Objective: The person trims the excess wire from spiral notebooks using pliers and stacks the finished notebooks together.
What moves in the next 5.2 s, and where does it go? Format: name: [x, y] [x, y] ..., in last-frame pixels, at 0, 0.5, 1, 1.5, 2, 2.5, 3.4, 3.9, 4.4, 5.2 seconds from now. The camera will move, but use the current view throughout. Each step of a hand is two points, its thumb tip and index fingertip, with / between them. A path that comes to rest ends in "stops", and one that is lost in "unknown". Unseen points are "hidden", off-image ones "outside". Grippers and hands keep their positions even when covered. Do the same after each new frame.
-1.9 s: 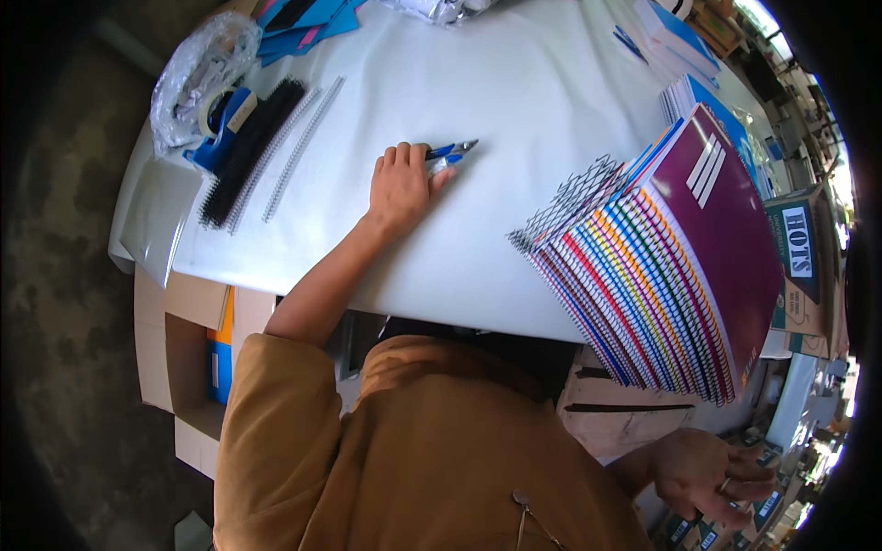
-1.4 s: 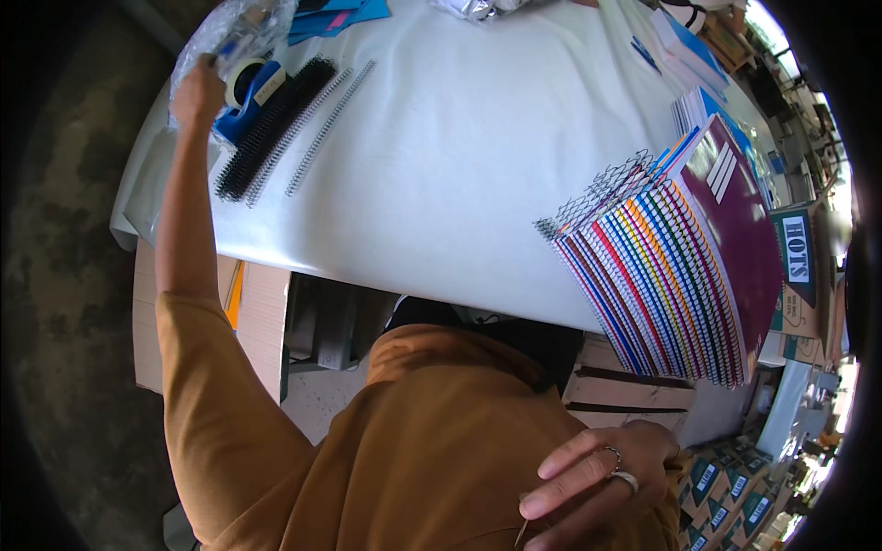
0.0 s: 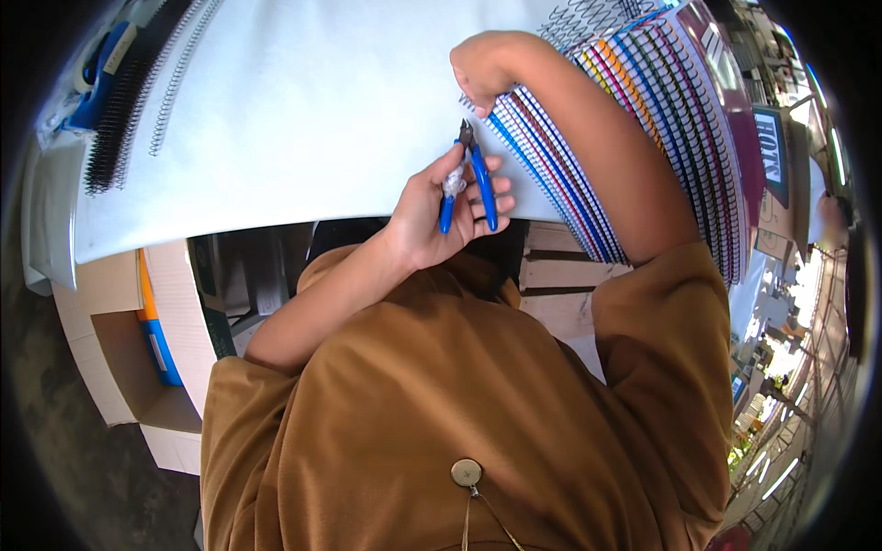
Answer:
blue-handled pliers: [467, 174] [481, 167] [486, 164] [480, 163] [481, 167] [487, 161] [483, 154] [495, 151] [500, 151] [506, 144]
bunch of black spiral wire offcuts: hidden hidden hidden [482, 94] [484, 94] [485, 93] [499, 77] [508, 74] [514, 66] [529, 54]
left hand: [454, 147]/[501, 165] [468, 131]/[513, 157] [476, 129]/[503, 159] [464, 127]/[499, 161] [472, 125]/[503, 169] [481, 120]/[511, 164] [480, 113]/[507, 154] [485, 112]/[510, 158] [492, 108]/[527, 158] [496, 103]/[531, 151]
right hand: [490, 112]/[486, 99] [461, 100]/[474, 87] [469, 95]/[464, 80] [469, 95]/[462, 85] [470, 95]/[463, 84] [469, 89]/[464, 81] [491, 87]/[492, 77] [492, 75]/[491, 67] [496, 66]/[493, 59] [508, 62]/[489, 64]

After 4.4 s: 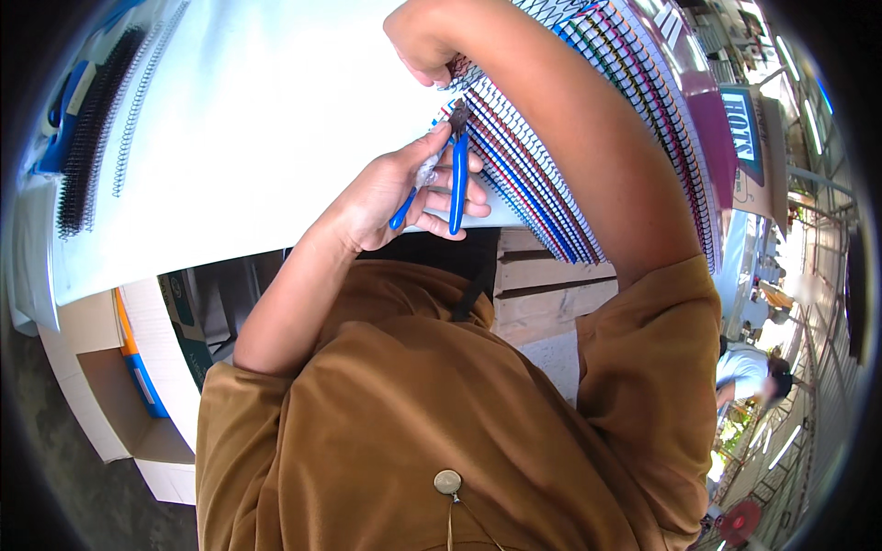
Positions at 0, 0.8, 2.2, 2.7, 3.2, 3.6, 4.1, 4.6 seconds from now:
blue-handled pliers: [442, 165] [447, 157] [476, 140] [473, 145] [479, 129] [495, 129] [483, 123] [490, 127]
bunch of black spiral wire offcuts: [460, 70] [476, 56] [483, 47] [492, 39] [489, 36] [503, 25] stops
left hand: [436, 118]/[479, 166] [440, 113]/[482, 159] [467, 84]/[515, 141] [472, 100]/[507, 151] [465, 72]/[513, 134] [484, 73]/[538, 134] [470, 71]/[528, 127] [486, 70]/[529, 131]
right hand: [442, 73]/[439, 66] [454, 67]/[436, 71] [467, 56]/[460, 51] [487, 45]/[458, 54] [479, 44]/[456, 53] [505, 38]/[469, 48] [503, 30]/[462, 39] [501, 29]/[466, 40]

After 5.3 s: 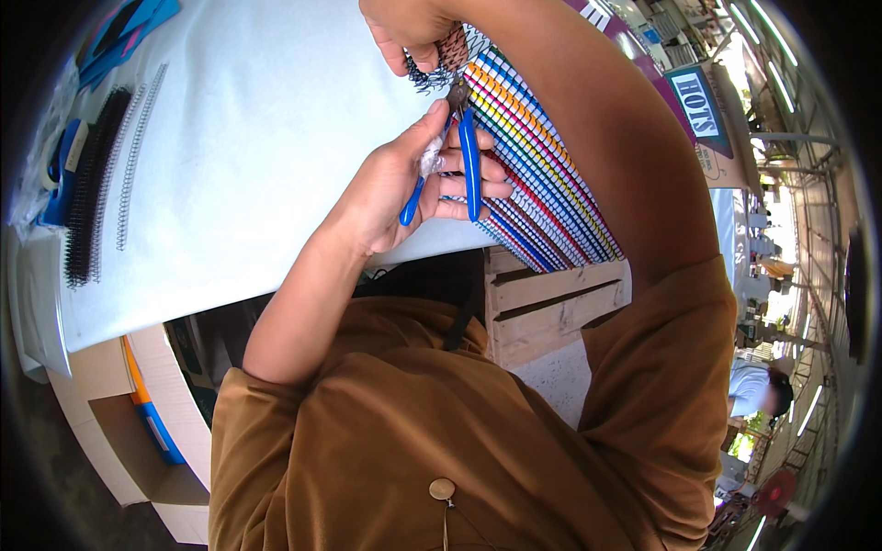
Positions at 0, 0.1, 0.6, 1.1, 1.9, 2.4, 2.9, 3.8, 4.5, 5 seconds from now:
blue-handled pliers: [449, 150] [443, 149] [449, 160] [461, 155] [460, 139] [456, 133] [463, 138] [473, 117] [312, 119] [246, 165]
bunch of black spiral wire offcuts: [441, 59] [439, 58] [443, 60] [458, 40] [448, 43] [441, 37] [440, 34] [418, 24] outside [192, 199]
left hand: [431, 95]/[490, 144] [420, 90]/[484, 144] [429, 102]/[498, 156] [442, 99]/[500, 149] [437, 86]/[490, 136] [435, 74]/[494, 130] [442, 79]/[503, 139] [445, 51]/[539, 115] [319, 132]/[299, 130] [161, 192]/[168, 170]
right hand: [439, 58]/[408, 70] [437, 57]/[405, 68] [443, 59]/[410, 72] [449, 53]/[420, 62] [441, 45]/[426, 34] [432, 41]/[417, 28] [431, 35]/[417, 22] [396, 16]/[400, 8] outside [168, 214]/[168, 195]

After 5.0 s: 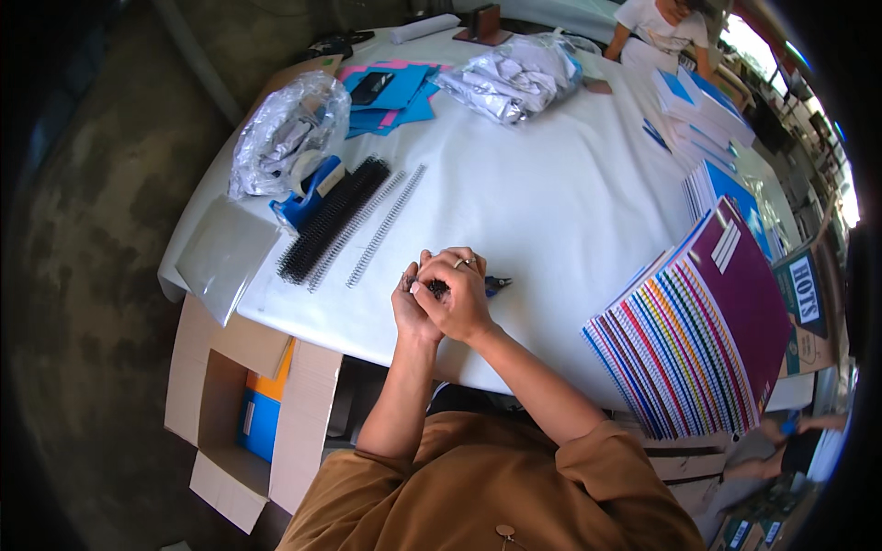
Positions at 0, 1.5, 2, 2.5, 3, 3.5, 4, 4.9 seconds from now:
blue-handled pliers: [488, 287] [626, 324] [615, 307] [628, 301] [627, 314] [621, 302] [562, 316] [630, 320]
left hand: [406, 265]/[422, 255] [614, 284]/[660, 323] [629, 310]/[605, 316] [644, 306]/[619, 310] [614, 274]/[658, 320] [610, 279]/[617, 311] [550, 280]/[570, 305] [608, 281]/[655, 318]
right hand: [415, 287]/[420, 273] [682, 313]/[721, 285] [684, 315]/[723, 287] [683, 316]/[721, 285] [683, 311]/[719, 283] [666, 308]/[710, 278] [776, 340]/[815, 313] [693, 361]/[705, 310]

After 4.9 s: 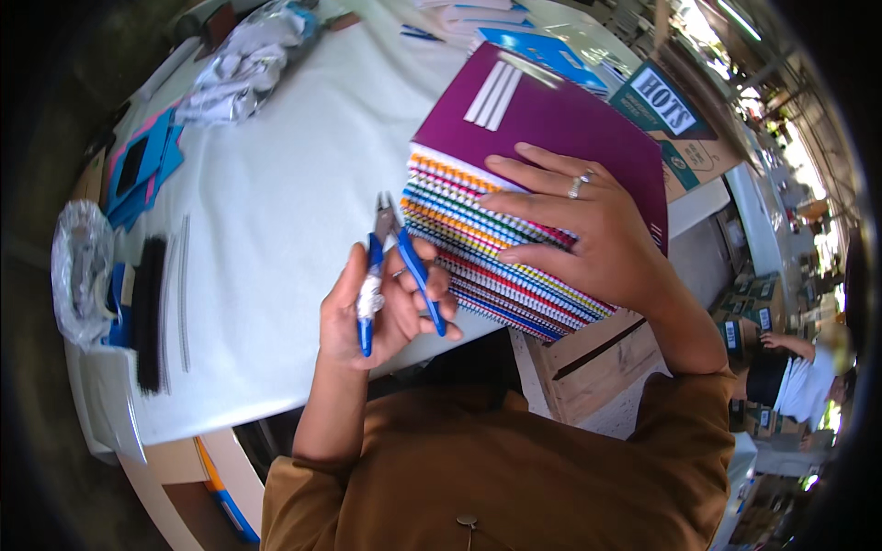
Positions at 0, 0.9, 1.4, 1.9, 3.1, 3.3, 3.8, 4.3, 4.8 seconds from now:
blue-handled pliers: [393, 271] [410, 271] [404, 261] [411, 217] [395, 282] [401, 279] [401, 274] [403, 270] [403, 256]
left hand: [347, 242]/[431, 247] [368, 233]/[462, 254] [367, 219]/[460, 243] [408, 218]/[468, 235] [365, 250]/[427, 269] [379, 242]/[445, 262] [372, 240]/[443, 253] [390, 248]/[426, 263] [411, 256]/[411, 252]
right hand: [516, 267]/[493, 200] [520, 219]/[503, 167] [522, 211]/[515, 169] [522, 209]/[532, 182] [494, 255]/[485, 178] [497, 256]/[486, 179] [483, 242]/[494, 173] [481, 241]/[490, 173] [478, 252]/[486, 173]

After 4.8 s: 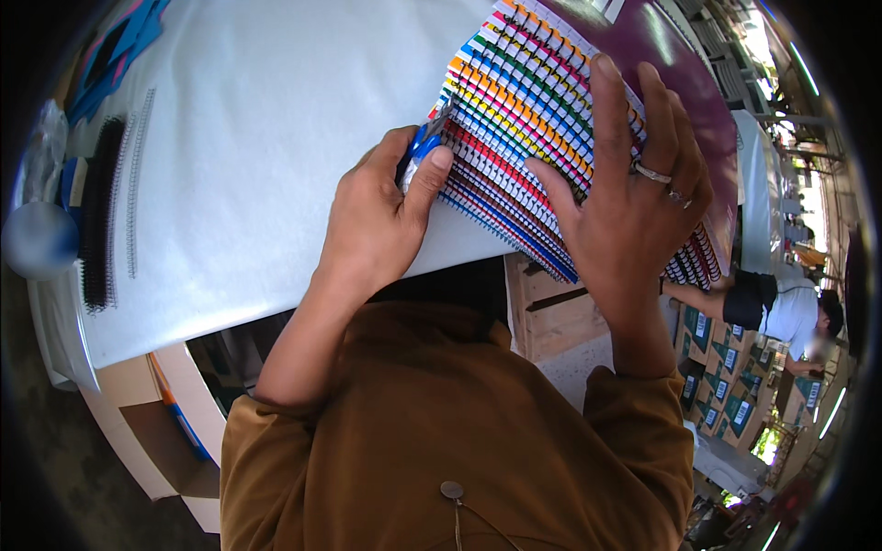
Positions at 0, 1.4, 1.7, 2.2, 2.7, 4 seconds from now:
blue-handled pliers: [426, 142] [408, 189] [420, 155] [397, 193] [409, 197] [400, 175]
left hand: [444, 141]/[433, 140] [385, 137]/[465, 177] [444, 158]/[410, 173] [375, 141]/[457, 179] [386, 149]/[458, 183] [419, 178]/[395, 189]
right hand: [530, 159]/[597, 64] [517, 164]/[562, 78] [512, 168]/[559, 80] [514, 181]/[538, 87] [514, 180]/[535, 91] [492, 196]/[507, 105]

